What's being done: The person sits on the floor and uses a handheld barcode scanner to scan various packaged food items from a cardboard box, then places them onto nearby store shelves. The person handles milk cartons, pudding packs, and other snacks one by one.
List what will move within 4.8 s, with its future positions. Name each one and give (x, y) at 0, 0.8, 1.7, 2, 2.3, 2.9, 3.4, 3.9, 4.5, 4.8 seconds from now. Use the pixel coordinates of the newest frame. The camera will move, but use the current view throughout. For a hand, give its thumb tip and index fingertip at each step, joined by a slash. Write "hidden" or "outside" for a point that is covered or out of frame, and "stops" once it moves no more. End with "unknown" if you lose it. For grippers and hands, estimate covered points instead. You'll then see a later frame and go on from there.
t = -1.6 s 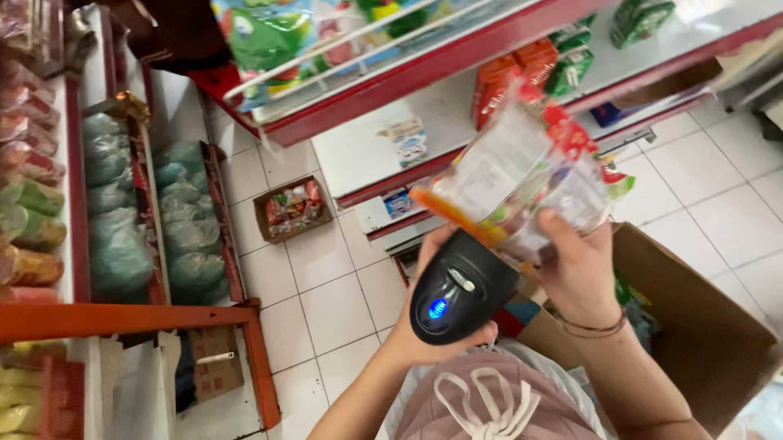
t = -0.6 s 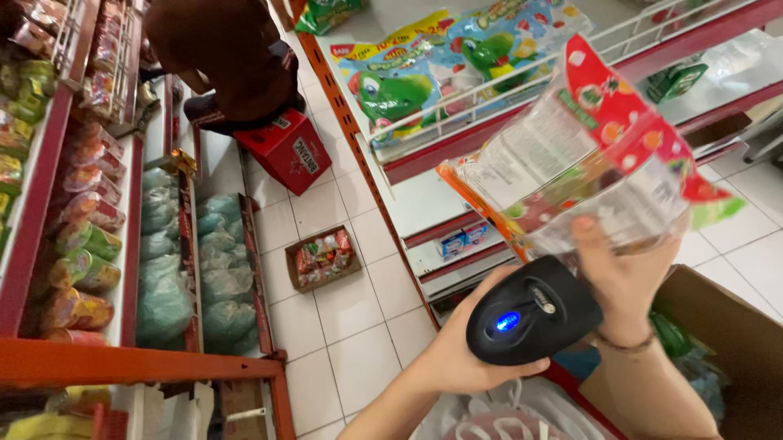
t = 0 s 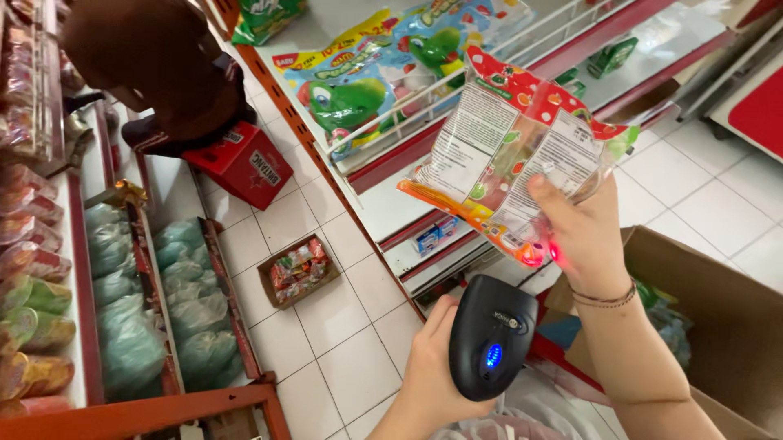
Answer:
black barcode scanner: (492, 336) (657, 332) outside outside outside outside outside outside (539, 53) (342, 385)
red and clear Mini Jelly bag: (514, 159) (511, 173) (538, 90) outside outside outside outside outside outside hidden
left hand: (498, 383)/(483, 319) (531, 340)/(517, 248) (508, 203)/(486, 145) (580, 137)/(564, 74) (588, 20)/outside outside outside (597, 23)/(558, 22) (487, 215)/(467, 199) (432, 319)/(419, 299)
right hand: (534, 175)/(548, 131) (581, 241)/(553, 172) (608, 91)/(602, 39) outside outside outside outside outside (633, 50)/(632, 30) (579, 190)/(578, 182)

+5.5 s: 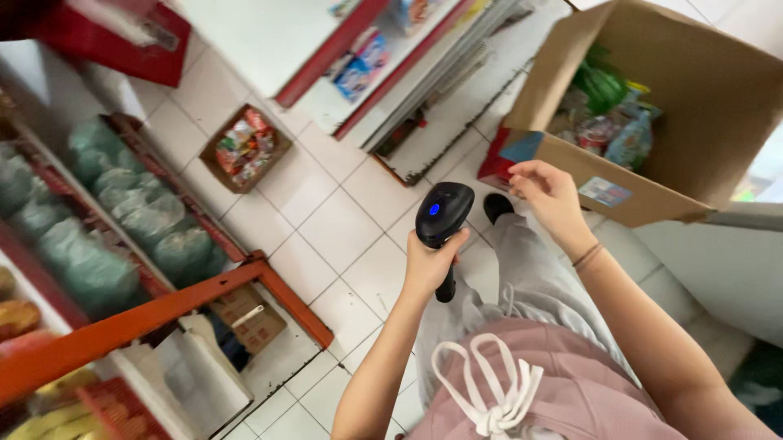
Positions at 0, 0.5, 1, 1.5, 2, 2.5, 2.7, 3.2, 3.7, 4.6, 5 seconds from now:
black barcode scanner: (443, 216) (573, 159) (606, 114) (573, 144) (555, 134) stops
blue and yellow pudding pack: (631, 142) (631, 142) (631, 142) (647, 130) (682, 115) (711, 73) (754, 23) (571, 139) (418, 188) (349, 207) (310, 248)
beige wiping cloth: hidden hidden (516, 142) (516, 142) (530, 124) (607, 51) (675, 24) (519, 124) (350, 164) (364, 263) (328, 237)
left hand: (466, 232)/(461, 238) (561, 198)/(551, 207) (578, 177)/(561, 164) (549, 172)/(550, 162) (534, 147)/(528, 140) (609, 81)/(592, 30) (687, 95)/(705, 62) (582, 164)/(548, 121) (368, 188)/(339, 156) (315, 263)/(320, 221) (355, 261)/(310, 249)
right hand: (519, 180)/(512, 174) (603, 167)/(599, 162) (601, 172)/(594, 168) (644, 149)/(649, 152) (704, 141)/(684, 136) (741, 102)/(705, 93) (756, 62)/(717, 54) (580, 166)/(544, 156) (468, 176)/(443, 165) (418, 152)/(379, 146) (368, 231)/(352, 163)

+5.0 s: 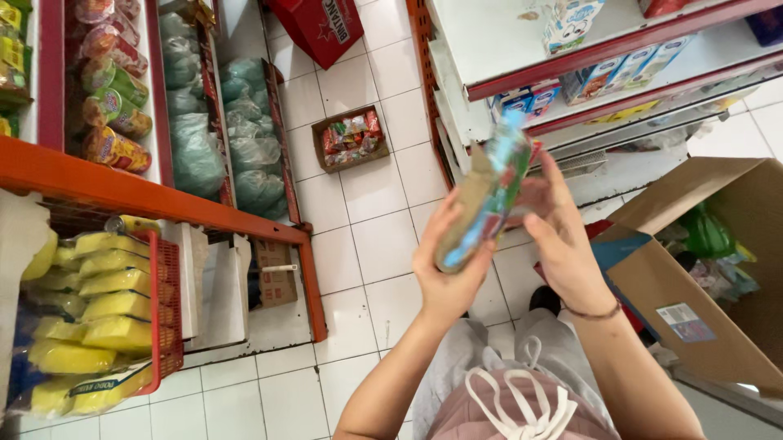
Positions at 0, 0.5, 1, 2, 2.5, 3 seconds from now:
black barcode scanner: (685, 260) hidden hidden hidden hidden (664, 269)
blue and yellow pudding pack: (492, 196) (530, 175) (509, 243) (671, 221) outside outside
beige wiping cloth: (467, 210) (496, 233) (472, 204) (516, 232) (686, 274) (685, 300)
left hand: (490, 245)/(462, 205) (484, 274)/(493, 245) (505, 246)/(487, 200) (511, 227)/(518, 211) (697, 267)/(697, 260) (658, 267)/(656, 256)
right hand: (530, 221)/(538, 155) (589, 192)/(554, 170) (508, 256)/(479, 235) (764, 230)/(716, 198) outside outside

